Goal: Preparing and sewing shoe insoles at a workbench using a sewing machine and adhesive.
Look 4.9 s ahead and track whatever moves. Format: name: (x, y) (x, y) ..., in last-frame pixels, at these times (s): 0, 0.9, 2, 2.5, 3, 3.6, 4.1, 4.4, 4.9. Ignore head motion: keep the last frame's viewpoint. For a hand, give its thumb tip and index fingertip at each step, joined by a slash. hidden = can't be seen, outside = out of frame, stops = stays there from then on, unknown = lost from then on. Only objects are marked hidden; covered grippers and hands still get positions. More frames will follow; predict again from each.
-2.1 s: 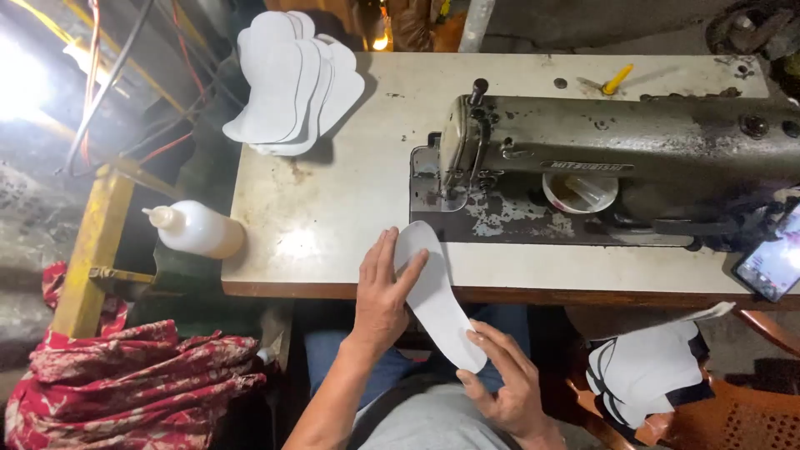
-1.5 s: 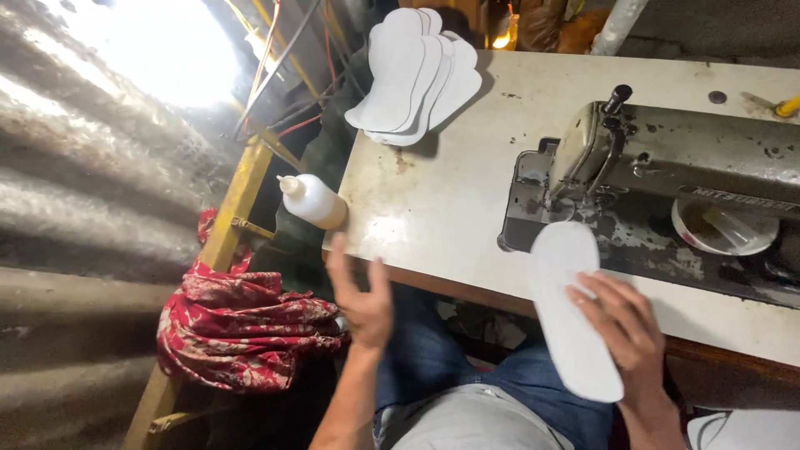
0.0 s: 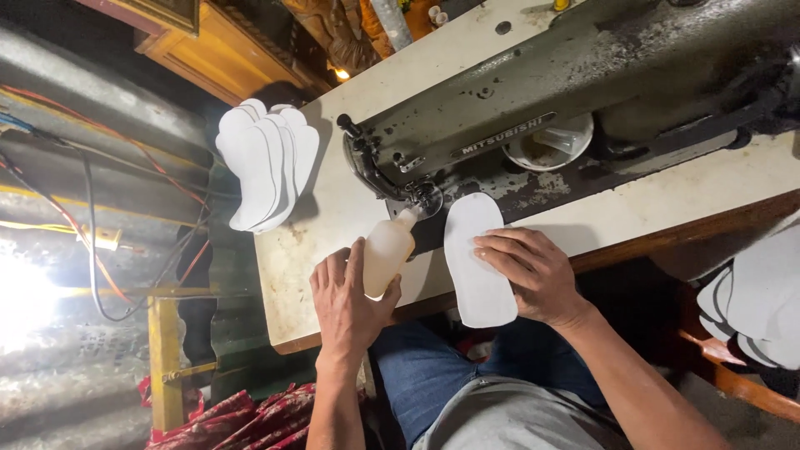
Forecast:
white fabric insole: (478, 260) (477, 259) (477, 259) (478, 259) (482, 259) (495, 265) (494, 261) (490, 259) (480, 258)
plastic squeeze bottle with nozzle: (388, 251) (386, 248) (389, 244) (398, 251) (417, 242) (396, 261) (406, 250) (399, 250) (325, 276)
left hand: (393, 280)/(361, 241) (390, 276)/(364, 236) (388, 273)/(367, 233) (401, 281)/(374, 239) (426, 265)/(395, 228) (413, 286)/(366, 256) (421, 271)/(378, 240) (417, 269)/(372, 240) (312, 309)/(316, 275)
right hand: (489, 259)/(476, 255) (487, 258)/(474, 255) (485, 260)/(474, 252) (486, 258)/(475, 251) (478, 270)/(479, 256) (497, 271)/(492, 259) (496, 275)/(497, 259) (498, 272)/(491, 256) (502, 283)/(476, 253)

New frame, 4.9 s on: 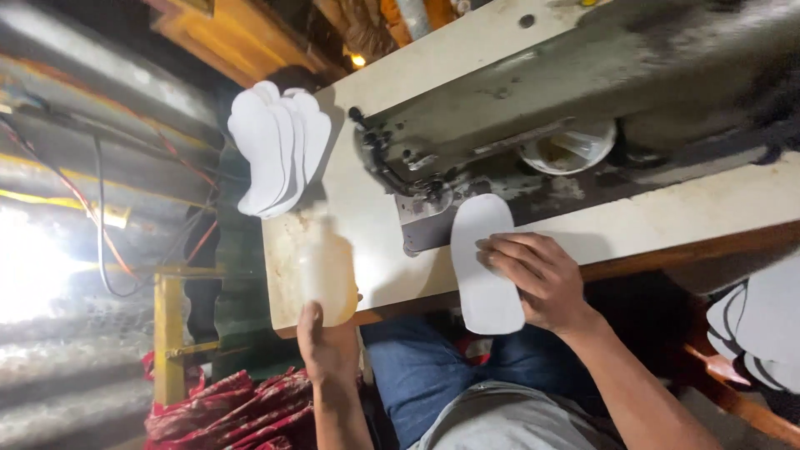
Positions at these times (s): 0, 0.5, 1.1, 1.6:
white fabric insole: (486, 264) (462, 270) (454, 281) (419, 274)
plastic squeeze bottle with nozzle: (328, 270) (243, 285) (234, 289) (234, 289)
left hand: (312, 303)/(319, 268) (275, 287)/(238, 292) (337, 299)/(298, 294) (400, 265)/(414, 239)
right hand: (507, 292)/(483, 257) (469, 267)/(463, 259) (458, 280)/(444, 271) (411, 282)/(402, 264)

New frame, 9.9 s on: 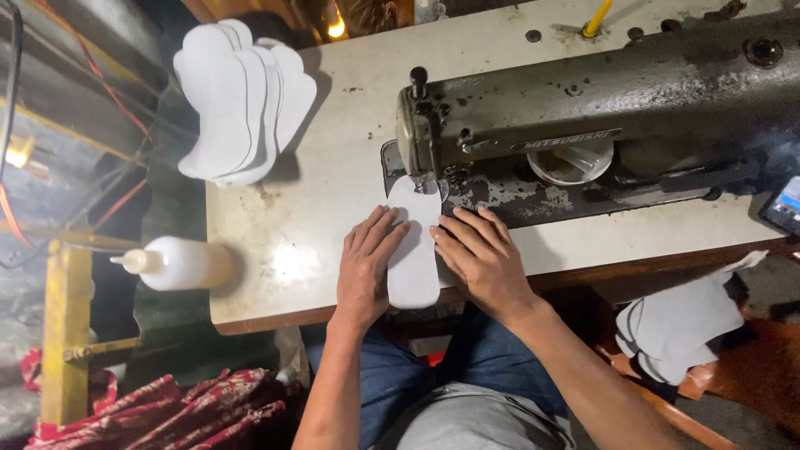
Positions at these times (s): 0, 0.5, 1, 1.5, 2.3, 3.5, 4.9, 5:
white fabric insole: (414, 241) (424, 240) (424, 239) (424, 230) (422, 219) (425, 210) stops
left hand: (387, 259)/(413, 224) (448, 320)/(433, 250) (445, 305)/(429, 251) (444, 301)/(428, 247) (450, 283)/(428, 231) (442, 257)/(414, 208) (428, 235)/(410, 191) (426, 231)/(408, 190)
right hand: (436, 247)/(431, 231) (445, 248)/(442, 224) (447, 248)/(441, 223) (450, 246)/(443, 225) (450, 243)/(444, 226) (453, 240)/(447, 223) (448, 242)/(443, 223) (446, 242)/(442, 222)

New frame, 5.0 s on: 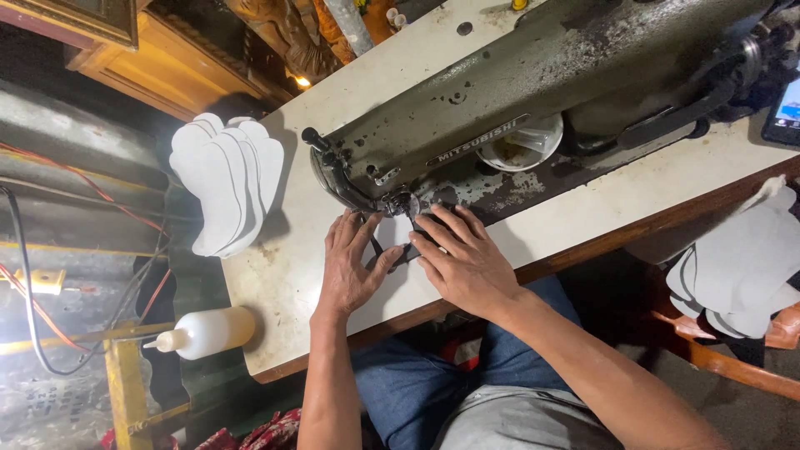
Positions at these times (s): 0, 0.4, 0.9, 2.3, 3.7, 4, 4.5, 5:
white fabric insole: (391, 229) (387, 228) (382, 227) (333, 234) (406, 271) (408, 274) (404, 270) (406, 265)
left hand: (403, 252)/(381, 216) (395, 246)/(377, 209) (392, 238)/(374, 205) (390, 249)/(367, 227) (435, 324)/(419, 288) (431, 342)/(415, 307) (433, 337)/(408, 297) (434, 330)/(407, 290)

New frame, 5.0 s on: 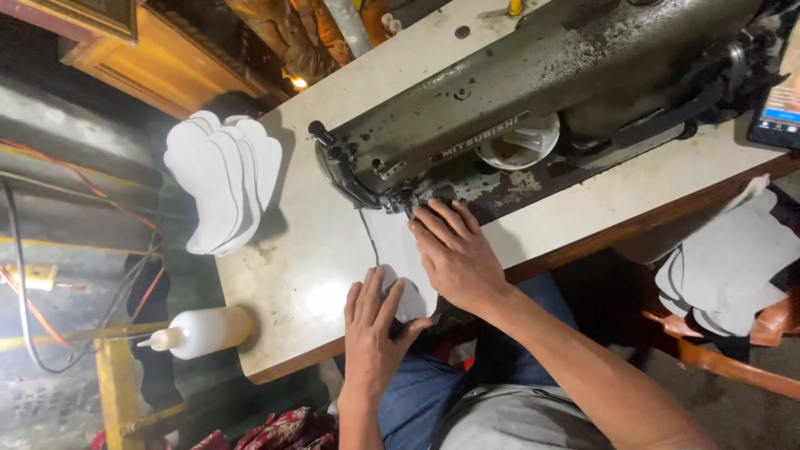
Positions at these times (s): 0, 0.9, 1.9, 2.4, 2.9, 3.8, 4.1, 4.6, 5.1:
white fabric insole: (401, 257) (395, 249) (394, 244) (393, 244) (392, 240) (391, 236) (396, 234) stops
left hand: (429, 322)/(403, 282) (415, 310)/(392, 269) (408, 296)/(383, 257) (406, 287)/(381, 251) (413, 277)/(381, 241) (392, 263)/(383, 232) (392, 259)/(384, 225) (392, 255)/(380, 222) (394, 251)/(382, 219)
right hand: (420, 247)/(411, 225) (660, 183)/(653, 171) (685, 181)/(688, 144) (439, 256)/(432, 234) (426, 269)/(424, 240) (414, 268)/(415, 233) stops

